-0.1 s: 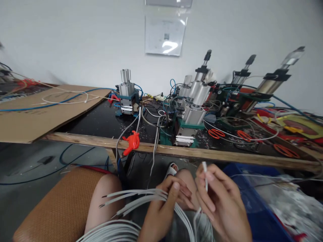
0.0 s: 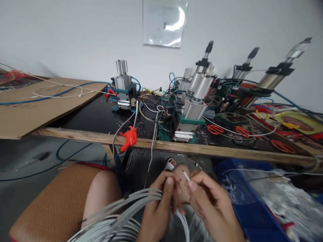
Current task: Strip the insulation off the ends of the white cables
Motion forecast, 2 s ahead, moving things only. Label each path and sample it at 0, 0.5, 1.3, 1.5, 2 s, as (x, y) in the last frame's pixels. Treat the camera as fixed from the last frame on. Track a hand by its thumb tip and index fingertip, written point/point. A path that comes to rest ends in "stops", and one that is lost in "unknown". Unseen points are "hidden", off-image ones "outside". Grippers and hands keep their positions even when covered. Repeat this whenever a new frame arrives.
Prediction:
left hand: (175, 175)/(181, 186) (175, 182)/(175, 187) (174, 183)/(172, 190) (174, 192)/(173, 196) (173, 178)/(173, 185)
right hand: (189, 180)/(188, 194) (180, 189)/(176, 201) (179, 192)/(175, 199) (176, 195)/(173, 200) (177, 185)/(172, 186)

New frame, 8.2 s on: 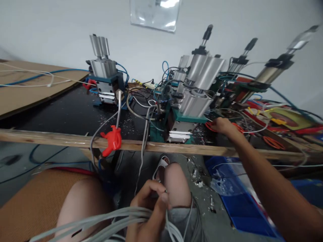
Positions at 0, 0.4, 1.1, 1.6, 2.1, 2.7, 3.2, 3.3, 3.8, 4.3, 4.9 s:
bundle of white cables: (136, 214) (133, 214) (130, 220) (131, 220) (131, 220) (131, 222) (137, 240) (127, 223) (125, 214) (124, 213) (137, 202)
red-handled scissors: (210, 126) (215, 171) (181, 219) (182, 219) (183, 215) (185, 215) (198, 211) (199, 190) (202, 128) stops
left hand: (169, 188)/(165, 200) (168, 187)/(165, 200) (168, 194)/(168, 207) (169, 194)/(169, 206) (171, 193)/(167, 205) (171, 193)/(166, 206) (175, 200)/(170, 217) (164, 190)/(159, 205) (159, 185)/(156, 197) (158, 185)/(157, 195) (163, 190)/(166, 191)
right hand: (207, 113)/(207, 114) (207, 165)/(212, 164) (172, 217)/(190, 234) (175, 215)/(186, 229) (182, 206)/(189, 219) (185, 208)/(191, 219) (202, 198)/(201, 195) unknown

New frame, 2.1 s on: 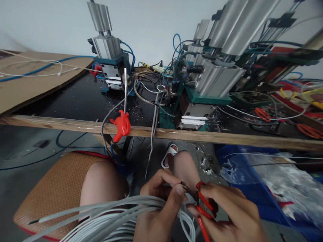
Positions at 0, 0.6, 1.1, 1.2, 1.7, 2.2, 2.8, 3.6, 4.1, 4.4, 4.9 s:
bundle of white cables: (144, 203) (144, 204) (151, 222) (140, 204) (138, 196) (137, 194) (149, 185) (145, 202) (146, 202) (145, 202) (149, 207)
red-handled scissors: (202, 206) (205, 206) (220, 203) (222, 181) (227, 111) stops
left hand: (187, 181)/(182, 192) (186, 181)/(181, 193) (191, 188)/(185, 204) (178, 177)/(172, 191) (172, 171)/(169, 183) (171, 172)/(169, 181) (177, 177)/(181, 178) (186, 182)/(186, 190) (180, 181)/(181, 186) (180, 195)/(183, 201) (181, 186)/(184, 194)
right hand: (198, 194)/(207, 208) (201, 197)/(208, 208) (220, 188)/(219, 185) unknown

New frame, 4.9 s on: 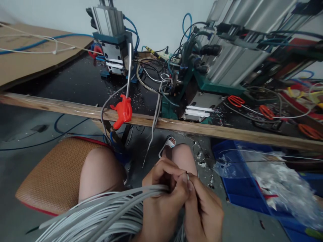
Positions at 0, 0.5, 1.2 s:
bundle of white cables: (149, 192) (150, 195) (144, 169)
left hand: (181, 174)/(184, 181) (185, 181)/(184, 192) (183, 166)/(172, 175)
right hand: (185, 182)/(178, 195) (187, 185)/(192, 206) (190, 191)/(173, 187)

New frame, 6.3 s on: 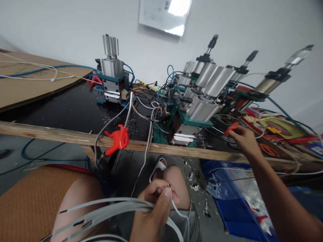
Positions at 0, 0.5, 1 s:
bundle of white cables: (137, 205) (142, 213) (144, 216)
red-handled scissors: hidden (219, 214) (196, 227)
left hand: (173, 183)/(174, 191) (181, 190)/(177, 199) (181, 193)/(180, 203)

